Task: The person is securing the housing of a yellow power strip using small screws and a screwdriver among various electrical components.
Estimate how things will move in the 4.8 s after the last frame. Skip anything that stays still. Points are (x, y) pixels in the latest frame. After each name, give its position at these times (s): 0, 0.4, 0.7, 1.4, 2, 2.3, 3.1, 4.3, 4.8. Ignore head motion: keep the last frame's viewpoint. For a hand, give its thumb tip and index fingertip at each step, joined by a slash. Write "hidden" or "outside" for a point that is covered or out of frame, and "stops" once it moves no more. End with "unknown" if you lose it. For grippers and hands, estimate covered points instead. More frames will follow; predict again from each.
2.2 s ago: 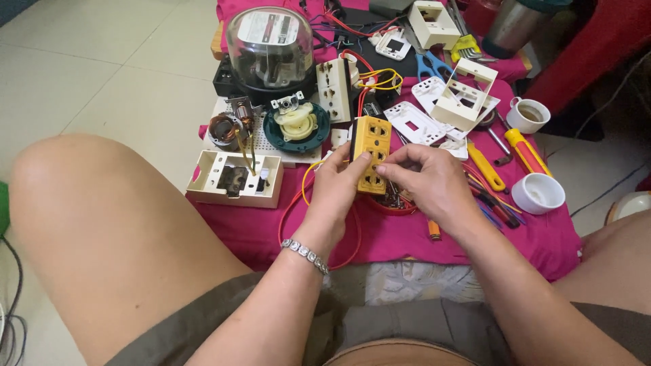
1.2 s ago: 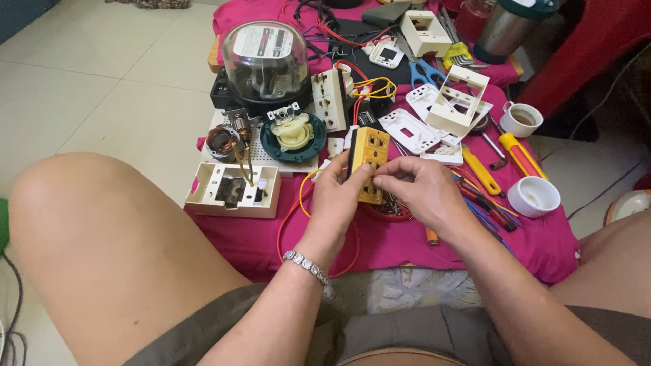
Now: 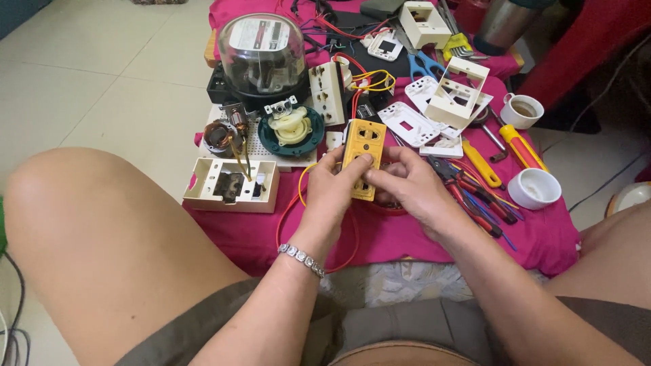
yellow power strip: (363, 159) (338, 153) (336, 154) (340, 155) (343, 155) (342, 154) (339, 156) (343, 156) (351, 154)
long red-handled screwdriver: hidden (430, 195) (430, 195) (426, 188) (456, 186) (476, 183) (434, 182) (440, 183) (452, 192)
left hand: (371, 157)/(351, 148) (342, 152)/(321, 144) (345, 147)/(321, 143) (349, 150)/(323, 144) (357, 162)/(324, 147) (348, 163)/(331, 143) (350, 165)/(318, 141) (356, 169)/(325, 140) (351, 179)/(334, 140)
right hand: (364, 177)/(380, 156) (486, 165)/(483, 163) (447, 212)/(446, 207) (430, 208)/(434, 192) (475, 199)/(452, 187) (480, 196)/(480, 186) (454, 196)/(440, 182) (458, 197)/(445, 185) (464, 212)/(460, 197)

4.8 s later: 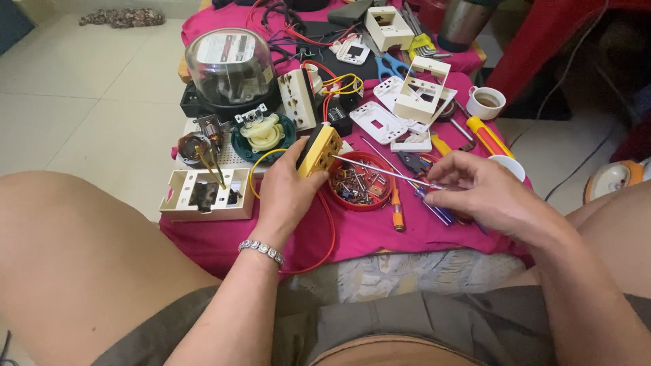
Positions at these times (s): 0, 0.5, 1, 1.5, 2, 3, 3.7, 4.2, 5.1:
yellow power strip: (320, 153) (319, 154) (318, 153) (317, 151) (314, 148) (315, 147) (315, 147) (298, 142) (315, 138)
long red-handled screwdriver: (417, 181) (416, 182) (414, 181) (411, 182) (404, 190) (398, 196) (394, 202) (401, 196) (394, 203)
left hand: (322, 177)/(302, 141) (319, 178)/(303, 142) (319, 179)/(301, 141) (318, 178)/(301, 140) (316, 175)/(302, 135) (315, 171)/(304, 131) (314, 170)/(303, 131) (305, 140)/(283, 130) (325, 170)/(298, 135)
right hand: (431, 200)/(428, 186) (434, 201)/(435, 179) (429, 194)/(428, 182) (431, 182)/(420, 190) (418, 186)/(413, 200) (406, 211)/(392, 191) (405, 200)/(389, 195) (415, 205)/(402, 191) (412, 224)/(399, 205)

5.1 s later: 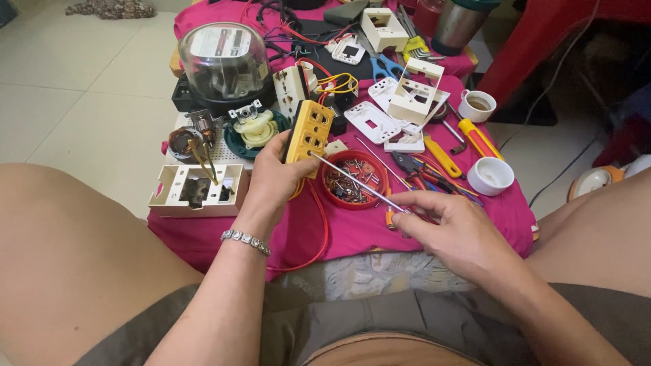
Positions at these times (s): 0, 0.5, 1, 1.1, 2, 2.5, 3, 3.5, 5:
long red-handled screwdriver: (387, 201) (386, 203) (387, 207) (388, 206) (385, 211) (387, 213) (387, 216) (382, 216) (381, 212)
left hand: (319, 167)/(292, 133) (315, 170)/(294, 132) (315, 172)/(301, 130) (315, 171)/(301, 130) (313, 171)/(303, 130) (313, 168)/(301, 129) (311, 165)/(300, 124) (312, 167)/(303, 127) (314, 162)/(303, 121)
right hand: (404, 222)/(391, 203) (398, 223)/(396, 207) (399, 230)/(402, 211) (400, 229)/(401, 214) (391, 230)/(389, 203) (397, 218)/(379, 210) (404, 215)/(377, 205) (390, 229)/(372, 210) (399, 211)/(375, 203)

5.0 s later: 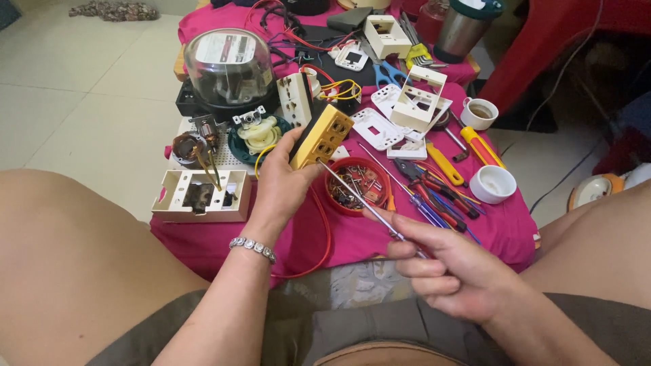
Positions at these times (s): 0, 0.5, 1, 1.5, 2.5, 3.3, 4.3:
yellow power strip: (321, 137) (323, 141) (327, 141) (327, 145) (299, 146) (308, 147) (304, 143)
long red-handled screwdriver: (384, 223) (379, 227) (378, 229) (385, 230) (399, 223) (378, 225) (393, 180)
left hand: (317, 171)/(308, 130) (319, 175)/(307, 133) (320, 175)/(314, 135) (323, 177)/(315, 138) (295, 150)/(300, 145) (301, 139)/(298, 143) (288, 138)/(299, 142)
right hand: (403, 222)/(378, 214) (381, 240)/(362, 240) (381, 233)/(362, 248) (389, 233)/(364, 250) (392, 232)/(377, 238) (380, 241)/(365, 233) (395, 193)/(397, 175)

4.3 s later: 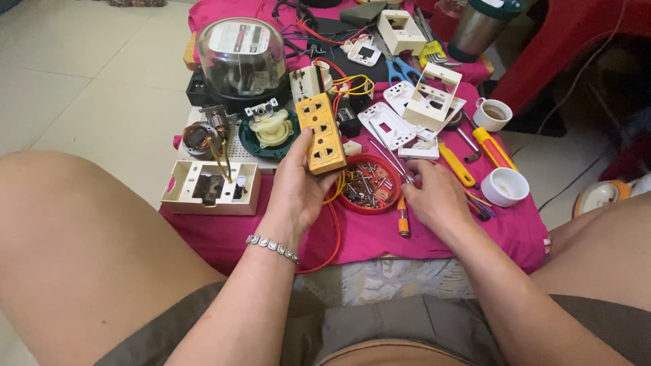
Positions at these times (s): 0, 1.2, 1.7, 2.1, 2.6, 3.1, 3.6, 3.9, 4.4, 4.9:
yellow power strip: (320, 133) (426, 125) (422, 127) (386, 126) (399, 130) (394, 135) (370, 142) (352, 148) (347, 151) (357, 139)
long red-handled screwdriver: (407, 175) hidden hidden hidden hidden hidden (416, 205) stops
left hand: (306, 127)/(314, 133) (303, 139)/(303, 136) (314, 167)/(315, 166) (343, 164)/(347, 156) (320, 150)/(324, 144) (311, 151)/(314, 146) (334, 160)/(337, 178) (337, 169)/(343, 173) (347, 162)/(344, 177) (358, 163)/(358, 163)
right hand: (408, 188)/(410, 170) (437, 126)/(412, 135) (440, 125)/(408, 142) (403, 133)/(378, 138) (429, 129)/(381, 140) (417, 130)/(373, 146) (368, 161)/(358, 163) (354, 169)/(355, 162) (360, 156)/(357, 151) (375, 147)/(368, 142)

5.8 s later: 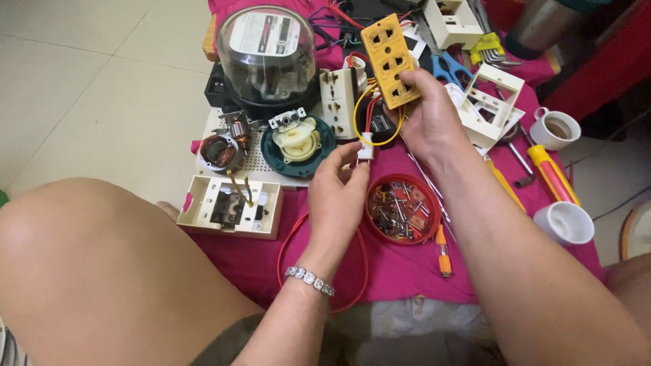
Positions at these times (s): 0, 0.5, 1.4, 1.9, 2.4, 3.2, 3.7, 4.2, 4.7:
yellow power strip: (391, 61) (376, 79) (373, 65) stops
cream plastic outlet box: (453, 21) (453, 21) (453, 21) (440, 19) (420, 32) (429, 100) stops
blue-handled scissors: (444, 62) (444, 62) (427, 43) (433, 25) (433, 25) (433, 25) (433, 25) (429, 19) (422, 17)
left hand: (366, 169)/(361, 146) (363, 166)/(360, 145) (412, 98)/(405, 75) (426, 69)/(422, 49) (412, 64)/(407, 49) (404, 82)/(405, 62) (401, 85)/(400, 68) (400, 88)/(400, 70) (404, 86)/(404, 72)
right hand: (404, 73)/(401, 62) (377, 87)/(390, 85) (425, 65)/(430, 54) (438, 54)/(443, 20) (418, 74)/(425, 55) (445, 62)/(455, 64) (438, 72)/(446, 53) (435, 66)/(442, 48) (423, 55)/(431, 41)

